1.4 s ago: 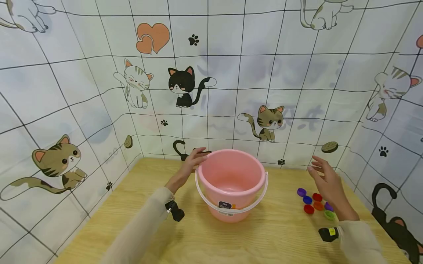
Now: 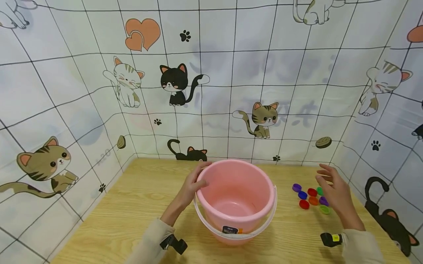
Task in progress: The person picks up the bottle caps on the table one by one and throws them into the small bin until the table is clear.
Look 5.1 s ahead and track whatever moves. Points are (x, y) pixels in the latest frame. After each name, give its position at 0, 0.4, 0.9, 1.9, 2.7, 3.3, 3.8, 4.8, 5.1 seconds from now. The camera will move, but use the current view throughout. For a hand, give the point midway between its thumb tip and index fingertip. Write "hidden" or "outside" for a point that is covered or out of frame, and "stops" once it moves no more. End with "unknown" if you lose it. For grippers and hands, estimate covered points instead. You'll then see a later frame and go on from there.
purple bottle cap: (324, 201) (324, 201) (324, 201) (324, 199) (326, 190) (322, 184) (317, 181) (313, 177) (312, 176)
right hand: (322, 169) (333, 181) (328, 194) (326, 198) (325, 190) (321, 184) (317, 181) (312, 178) (311, 177)

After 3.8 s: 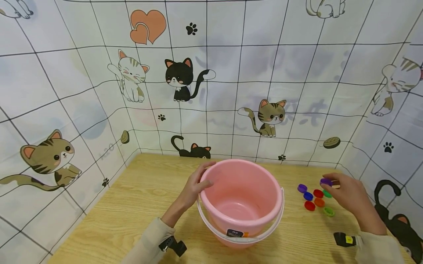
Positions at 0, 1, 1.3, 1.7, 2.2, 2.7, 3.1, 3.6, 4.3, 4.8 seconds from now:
purple bottle cap: (326, 183) (322, 178) (321, 178) (318, 176) (315, 176) (312, 176) (309, 176) (306, 176) (295, 178) (290, 179)
right hand: (325, 183) (320, 179) (319, 178) (316, 177) (313, 177) (311, 177) (308, 178) (304, 178) (293, 180) (288, 181)

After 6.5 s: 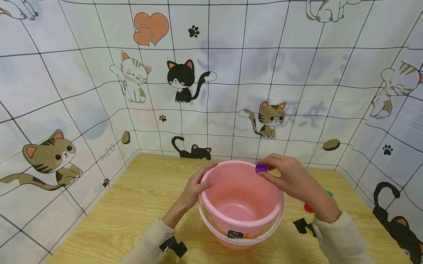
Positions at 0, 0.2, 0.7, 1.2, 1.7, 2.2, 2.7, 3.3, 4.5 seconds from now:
purple bottle cap: (262, 169) (259, 166) (255, 159) (249, 154) (246, 151) (244, 150) (244, 149) (235, 208) (235, 208)
right hand: (261, 171) (259, 169) (253, 162) (249, 156) (245, 153) (244, 152) (243, 151) (243, 150) (254, 150)

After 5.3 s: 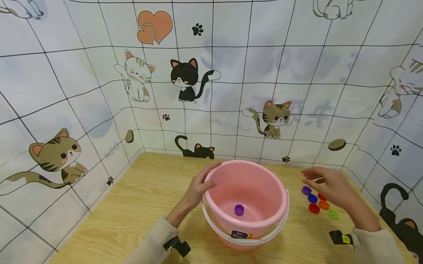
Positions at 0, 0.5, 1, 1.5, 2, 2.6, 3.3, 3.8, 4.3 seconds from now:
right hand: (304, 178) (319, 193) (327, 199) (335, 203) (335, 205) (334, 208) (333, 211) stops

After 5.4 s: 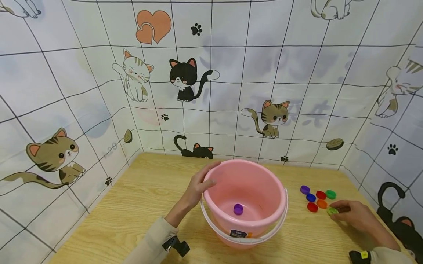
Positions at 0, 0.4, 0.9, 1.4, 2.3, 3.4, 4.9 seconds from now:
lime green bottle cap: (332, 211) (333, 211) (333, 209) (334, 208) (332, 201) (329, 195) (326, 192)
right hand: (332, 213) (333, 212) (333, 212) (334, 210) (332, 202) (330, 196) (326, 192)

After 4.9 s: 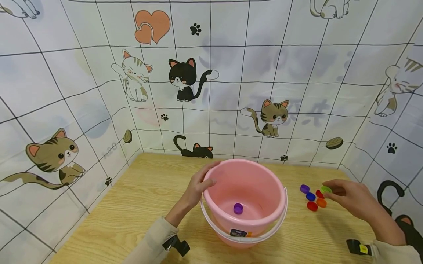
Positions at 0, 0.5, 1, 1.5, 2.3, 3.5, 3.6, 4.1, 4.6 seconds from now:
lime green bottle cap: (326, 191) (320, 190) (317, 189) (308, 189) (299, 177) (285, 161) (284, 161) (275, 157) (267, 155)
right hand: (326, 191) (320, 192) (317, 191) (308, 191) (298, 179) (285, 163) (283, 163) (275, 159) (268, 157)

